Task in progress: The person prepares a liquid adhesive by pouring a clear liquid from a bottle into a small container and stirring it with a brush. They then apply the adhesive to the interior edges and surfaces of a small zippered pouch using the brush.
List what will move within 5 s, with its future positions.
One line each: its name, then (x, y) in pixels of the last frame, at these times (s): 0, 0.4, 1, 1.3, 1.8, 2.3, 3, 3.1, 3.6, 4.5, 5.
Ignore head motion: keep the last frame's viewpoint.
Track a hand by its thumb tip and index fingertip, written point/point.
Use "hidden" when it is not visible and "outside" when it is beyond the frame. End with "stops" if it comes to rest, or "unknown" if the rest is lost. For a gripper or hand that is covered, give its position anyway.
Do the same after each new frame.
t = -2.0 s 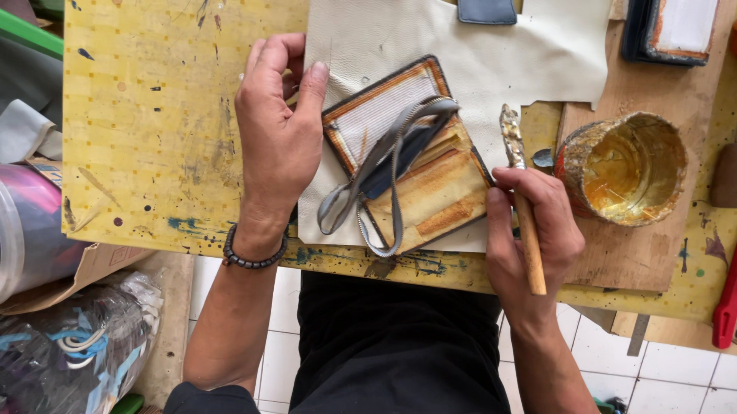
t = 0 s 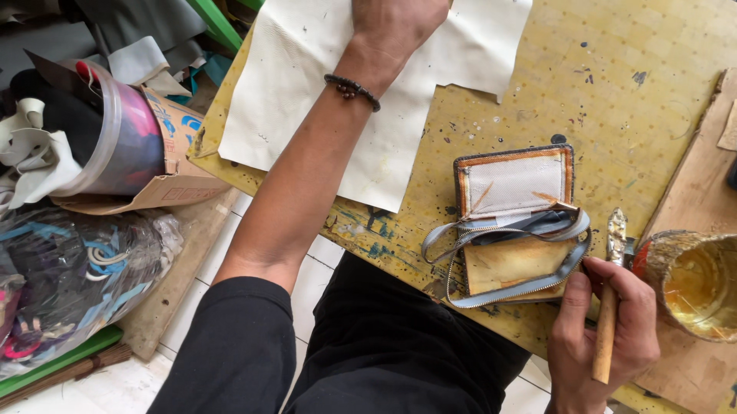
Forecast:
small zippered pouch: (516, 225) (514, 224) (514, 224) (525, 219) (556, 205) (543, 204) (549, 203) (551, 204) (544, 203) stops
wooden-handled glue brush: (609, 297) (609, 294) (599, 292) (604, 298) (655, 337) (688, 365) outside outside outside (643, 385) (632, 383)
dark navy leather piece: hidden hidden (366, 75) (377, 90) stops
right hand: (586, 271)/(597, 265) (588, 268)/(596, 263) (578, 267)/(587, 262) (585, 275)/(593, 266) (637, 318)/(648, 300) (692, 353)/(687, 335) outside outside outside (624, 350)/(624, 344) (614, 346)/(610, 346)

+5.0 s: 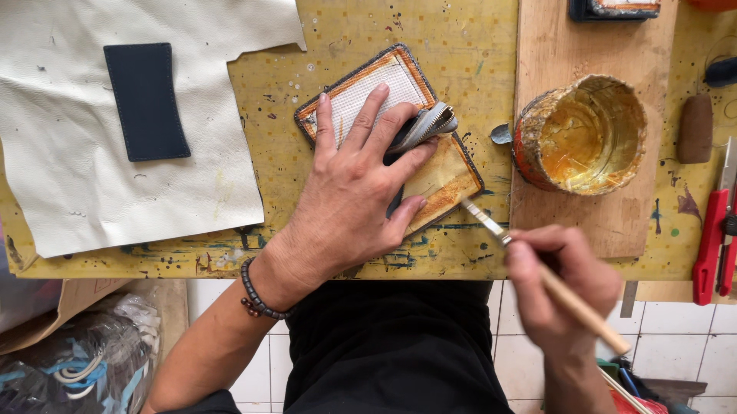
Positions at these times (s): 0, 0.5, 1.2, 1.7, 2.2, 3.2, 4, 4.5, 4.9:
small zippered pouch: (391, 143) (395, 148) (393, 152) (394, 153) (365, 154) (359, 153) (360, 155) (347, 163) (344, 167)
wooden-handled glue brush: (544, 274) (595, 294) (693, 185) (677, 188) (605, 229) (521, 259) (665, 212) (695, 189) (652, 216)
left hand: (422, 205)/(432, 147) (427, 203)/(432, 153) (424, 212)/(429, 176) (410, 210)/(440, 172) (383, 213)/(424, 178) (381, 214)/(418, 189) (398, 214)/(414, 172) (374, 215)/(410, 191) (369, 296)/(350, 251)
right hand: (516, 246)/(515, 246) (558, 255)/(561, 251) (723, 198)/(704, 183) outside/(693, 183) (586, 216)/(573, 205) (483, 239)/(477, 238) (658, 187)/(647, 183) (719, 209)/(720, 217) (695, 215)/(666, 210)

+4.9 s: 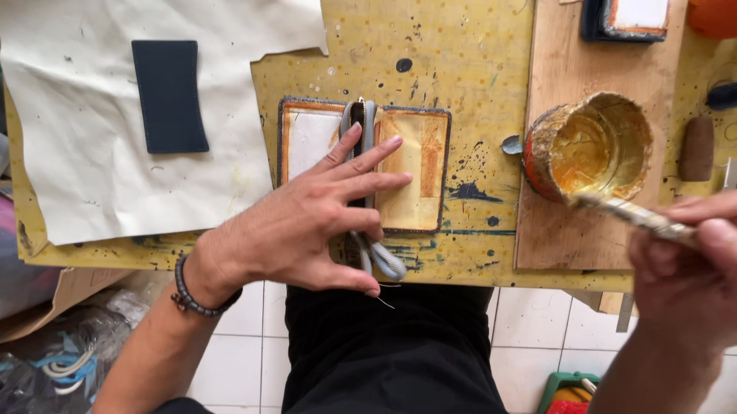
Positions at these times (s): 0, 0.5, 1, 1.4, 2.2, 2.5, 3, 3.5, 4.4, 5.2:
wooden-handled glue brush: (662, 225) (548, 247) (544, 259) (568, 268) (548, 286) (534, 274) (517, 285) (474, 301) (669, 189) (468, 299)
left hand: (385, 292)/(366, 248) (372, 228)/(390, 218) (378, 237)/(396, 211) (390, 237)/(402, 197) (374, 228)/(375, 189) (371, 231)/(392, 194) (387, 237)/(376, 233) (376, 230)/(379, 223) (369, 214)/(368, 224) (369, 212)/(369, 216)
right hand: (705, 225)/(676, 219) (513, 227)/(502, 227) (505, 238)/(496, 238) (533, 237)/(522, 230) (521, 249)/(512, 244) (511, 241)/(505, 237) (492, 249)/(490, 246) (458, 267)/(457, 262) (690, 210)/(674, 199) (451, 268)/(451, 264)

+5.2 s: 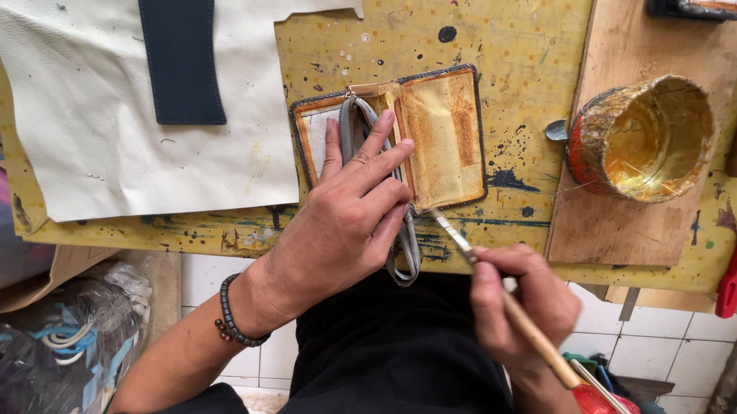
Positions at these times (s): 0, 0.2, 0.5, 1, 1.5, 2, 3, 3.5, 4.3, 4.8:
wooden-handled glue brush: (504, 297) (504, 299) (558, 284) (688, 229) (670, 208) (579, 200) (626, 211) (577, 183) (650, 245) outside
wooden board: (647, 115) (647, 115) (647, 115) (647, 115) (651, 107) (557, 89) (568, 66) stops
crusty glue can: (640, 139) (640, 139) (640, 139) (640, 139) (640, 139) (553, 123) (564, 117) stops
left hand: (404, 200)/(404, 205) (404, 202)/(405, 205) (408, 203)/(407, 207) (498, 229)/(456, 216) (561, 257)/(596, 232) (492, 264)/(517, 232) (464, 214)/(434, 225) (406, 187)/(379, 108) (375, 197)/(358, 204) (351, 197)/(345, 179)
right hand: (487, 263)/(486, 258) (487, 265)/(487, 259) (542, 247)/(540, 248) (636, 211)/(652, 199) (618, 190)/(646, 177) (536, 185)/(552, 175) (601, 173)/(599, 159) (474, 204)/(596, 147) (644, 221)/(666, 192) (729, 225)/(686, 183)

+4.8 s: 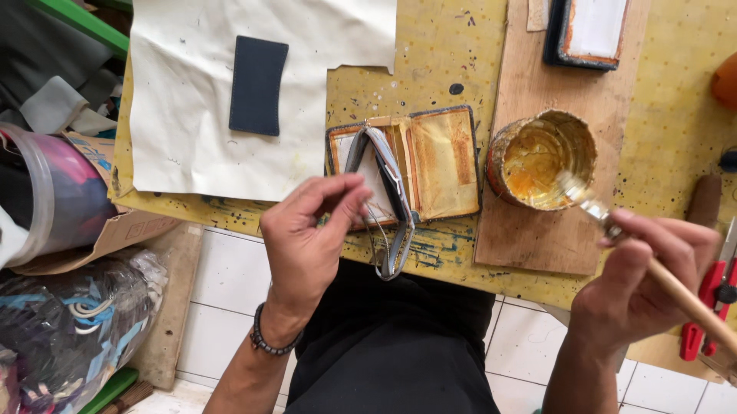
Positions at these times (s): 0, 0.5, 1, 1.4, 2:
wooden-handled glue brush: (654, 267) (527, 228) (518, 265) (480, 321) (463, 324)
left hand: (370, 193)/(367, 180) (468, 215)/(464, 206) (462, 243)/(462, 239) (382, 264)/(387, 276) (402, 228)/(407, 218)
right hand: (639, 244)/(622, 216) (474, 229)/(488, 194) (467, 252)/(472, 259) (458, 295)/(473, 314) (434, 305)/(438, 311)

